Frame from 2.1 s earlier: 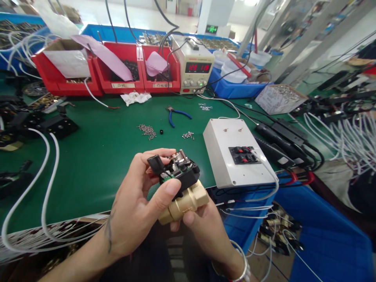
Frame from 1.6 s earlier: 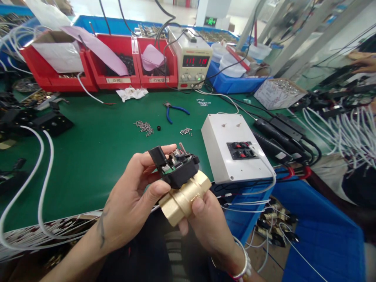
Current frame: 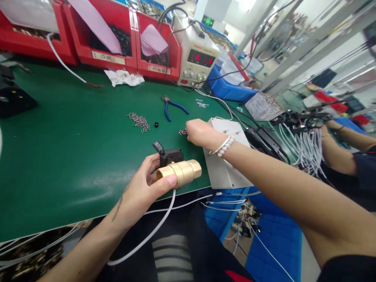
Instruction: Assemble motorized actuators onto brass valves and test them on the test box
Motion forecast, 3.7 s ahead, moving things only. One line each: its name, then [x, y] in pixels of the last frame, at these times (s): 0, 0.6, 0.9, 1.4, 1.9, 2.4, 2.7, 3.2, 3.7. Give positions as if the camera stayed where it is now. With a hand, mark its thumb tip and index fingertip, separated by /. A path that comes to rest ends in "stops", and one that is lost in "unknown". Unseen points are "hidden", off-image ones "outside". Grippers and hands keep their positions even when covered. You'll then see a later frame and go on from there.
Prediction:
black motorized actuator with white cable: [170, 157] [167, 157] [165, 157] [151, 137] [163, 161] [154, 160] [143, 150] [139, 154] [144, 156]
brass valve: [179, 173] [178, 175] [178, 173] [167, 143] [169, 141] [161, 139] [134, 134] [129, 140] [133, 140]
left hand: [179, 170]/[170, 155] [176, 174]/[170, 154] [175, 172]/[170, 155] [154, 135]/[173, 133] [151, 130]/[173, 128] [139, 129]/[161, 126] [110, 127]/[127, 123] [106, 132]/[124, 127] [103, 132]/[128, 124]

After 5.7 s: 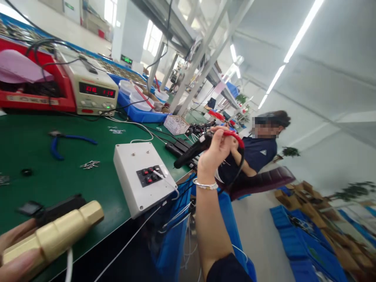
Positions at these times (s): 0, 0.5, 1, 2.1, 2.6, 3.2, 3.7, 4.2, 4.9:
black electric screwdriver with short bit: [200, 147] [196, 149] hidden hidden hidden hidden [182, 161] [165, 164] [120, 173]
right hand: [221, 131]/[215, 133] [180, 151]/[182, 145] [204, 210]/[202, 185] unknown

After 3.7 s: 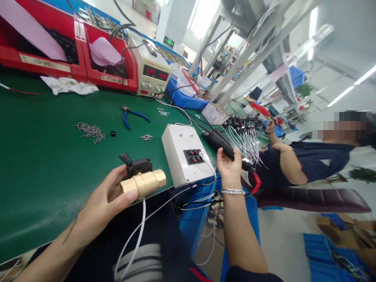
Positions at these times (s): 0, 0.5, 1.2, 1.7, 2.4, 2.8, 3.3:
black motorized actuator with white cable: [139, 167] [139, 168] [137, 169] [136, 168] [132, 171] [137, 169] [136, 169]
black electric screwdriver with short bit: [228, 150] [216, 149] [189, 146] stops
left hand: [141, 183]/[137, 166] [143, 186]/[139, 166] [142, 192]/[139, 166] stops
right hand: [236, 145]/[233, 149] [177, 136]/[177, 132] [149, 142]/[145, 140] [144, 164]/[142, 167] [142, 168]/[141, 176] [138, 134]/[128, 135] [137, 149]/[135, 152]

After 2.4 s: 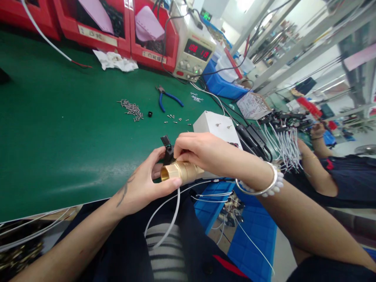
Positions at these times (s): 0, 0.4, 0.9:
right hand: [180, 154]/[179, 161] [173, 119]/[164, 118] [180, 133]/[176, 136]

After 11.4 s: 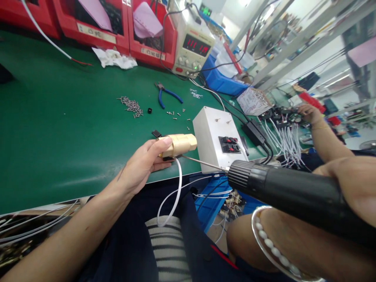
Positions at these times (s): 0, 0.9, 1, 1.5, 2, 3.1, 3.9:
black motorized actuator with white cable: [167, 156] [150, 128] [154, 124] [178, 146] [190, 140] [179, 156] [178, 157]
brass valve: [178, 145] [157, 147] [155, 147] [167, 164] [181, 162] hidden hidden
black electric screwdriver with long bit: hidden [364, 162] [311, 154] [255, 136] [260, 136] stops
left hand: [171, 137]/[176, 139] [166, 150]/[144, 122] [162, 149]/[144, 114] [184, 155]/[171, 133] [200, 149]/[185, 138] [183, 174]/[189, 131] [184, 175]/[185, 133]

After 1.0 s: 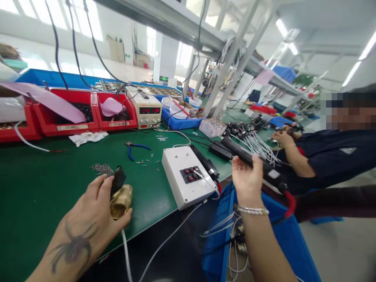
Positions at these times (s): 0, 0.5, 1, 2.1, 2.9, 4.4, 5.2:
black motorized actuator with white cable: [117, 180] [143, 192] [153, 182] [126, 208] [126, 208] [127, 186] [127, 186]
brass valve: [121, 201] [134, 214] [149, 206] hidden hidden [129, 211] [129, 209]
black electric screwdriver with long bit: [251, 161] [214, 157] stops
left hand: [127, 201]/[108, 174] [147, 200]/[137, 181] [162, 188]/[150, 181] [137, 222]/[126, 186] [138, 223]/[126, 188] [124, 184]/[136, 185] [125, 182]/[136, 185]
right hand: [256, 152]/[252, 155] [219, 148]/[213, 157] [175, 151]/[175, 150] [168, 144]/[175, 154] [169, 143]/[175, 155] [171, 142]/[175, 154] [176, 139]/[175, 154]

